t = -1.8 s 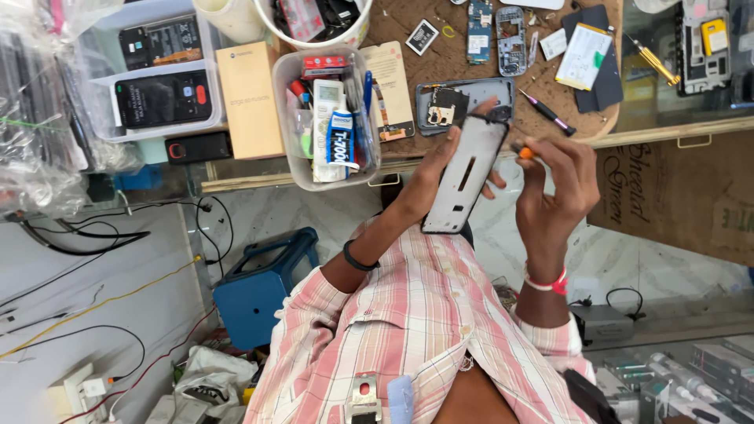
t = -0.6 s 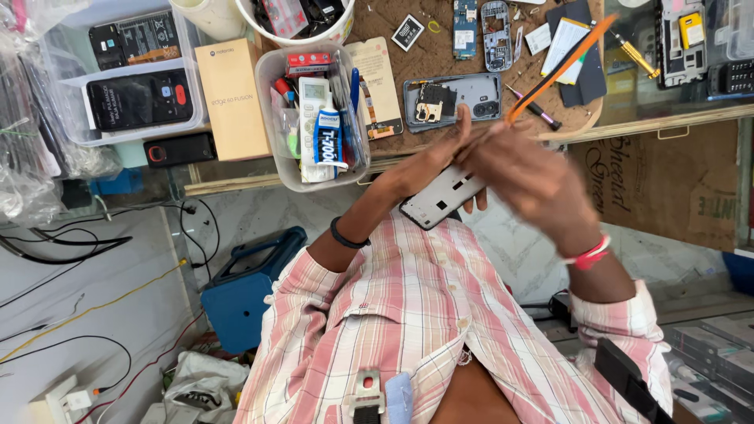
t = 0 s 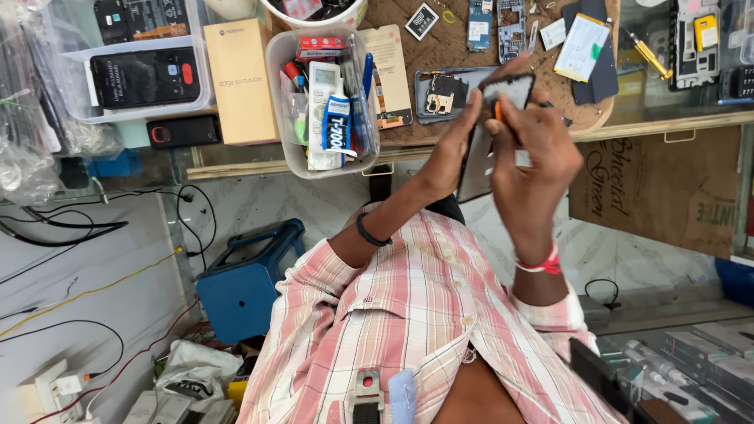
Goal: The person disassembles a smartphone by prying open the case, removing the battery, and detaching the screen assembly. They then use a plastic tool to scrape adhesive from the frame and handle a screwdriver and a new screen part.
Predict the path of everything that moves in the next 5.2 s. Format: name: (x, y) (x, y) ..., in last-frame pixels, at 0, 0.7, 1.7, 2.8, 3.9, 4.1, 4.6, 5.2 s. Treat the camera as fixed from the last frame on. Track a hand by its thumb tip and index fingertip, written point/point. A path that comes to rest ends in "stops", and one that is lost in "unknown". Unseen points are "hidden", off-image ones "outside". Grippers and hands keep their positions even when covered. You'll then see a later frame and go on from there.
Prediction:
silver phone frame with black rim: (485, 135) (470, 108) (438, 105) (425, 101) (450, 117) (485, 137) (441, 111) (472, 130)
orange scraping tool: (500, 110) (466, 126) (517, 170) (435, 178) (500, 154) (520, 103) (535, 117) (638, 56)
left hand: (473, 95)/(514, 62) (430, 79)/(475, 50) (381, 69)/(451, 50) (366, 75)/(440, 62) (407, 89)/(464, 49) (453, 99)/(498, 76) (389, 77)/(433, 42) (416, 87)/(454, 60)
right hand: (498, 127)/(508, 101) (461, 152)/(460, 134) (465, 179)/(453, 175) (433, 186)/(436, 174) (488, 152)/(497, 142) (504, 118)/(517, 105) (556, 129)/(546, 117) (495, 163)/(473, 139)

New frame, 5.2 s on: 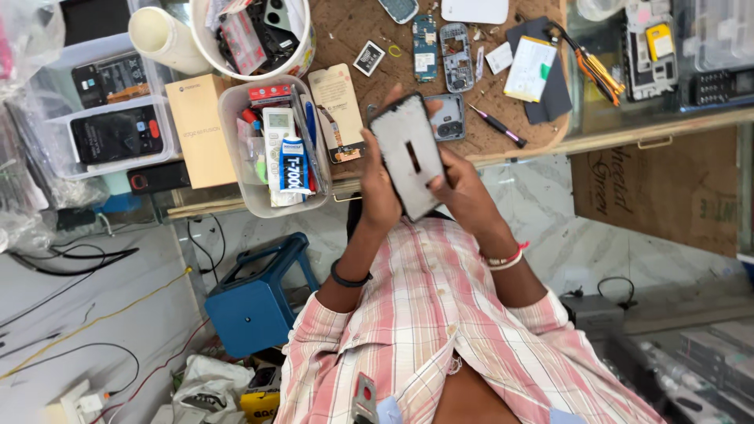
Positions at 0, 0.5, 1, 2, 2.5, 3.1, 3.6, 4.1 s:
silver phone frame with black rim: (410, 155) (497, 104) (436, 112) (439, 124) (467, 125) (511, 127) (506, 125) (552, 132)
black smartphone with lit call screen: (117, 134) (117, 134) (106, 126) (39, 142) (222, 148) (233, 125) (246, 105) (248, 94)
left hand: (344, 123)/(381, 91) (48, 131)/(38, 117) (26, 125)/(32, 121) outside (163, 95)/(185, 95) (247, 119)/(187, 73) (273, 109)/(198, 72) (273, 98)/(207, 70)
right hand: (437, 186)/(421, 160) (516, 125)/(506, 122) (452, 137)/(447, 126) (456, 142)/(443, 128) (483, 136)/(467, 133) (530, 140)/(509, 137) (523, 132)/(504, 124) (573, 139)/(547, 131)

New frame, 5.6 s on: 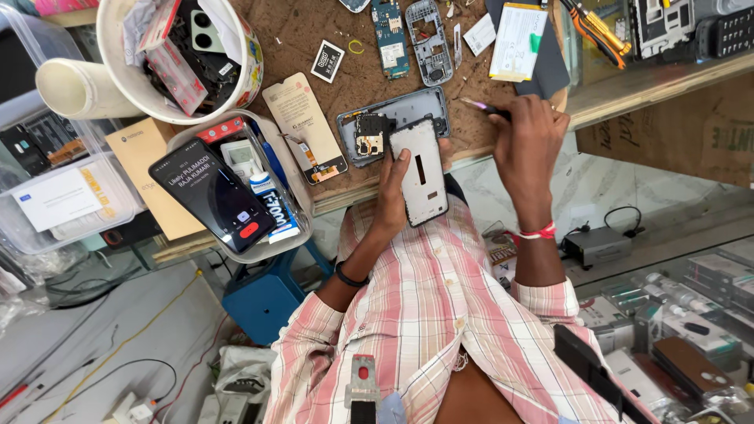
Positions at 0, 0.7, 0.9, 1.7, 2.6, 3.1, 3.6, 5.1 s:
silver phone frame with black rim: (419, 171) (475, 79) (473, 84) (468, 88) (469, 87) (472, 90) (473, 88) (474, 78)
pink and black screwdriver: (487, 108) (570, 129) (559, 136) (563, 139) (554, 141) (555, 150) (547, 170) (528, 165)
left hand: (403, 148)/(426, 128) (486, 73)/(473, 54) (482, 74)/(458, 60) (479, 75)/(452, 66) (480, 75)/(457, 64) (481, 78)/(454, 65) (481, 78)/(450, 61) (484, 78)/(456, 62)
right hand: (494, 114)/(502, 108) (559, 139)/(540, 132) (528, 140)/(535, 129) (523, 144)/(533, 138) (522, 141)/(531, 138) (524, 141)/(532, 137) (521, 142)/(530, 140) (517, 132)/(523, 131)

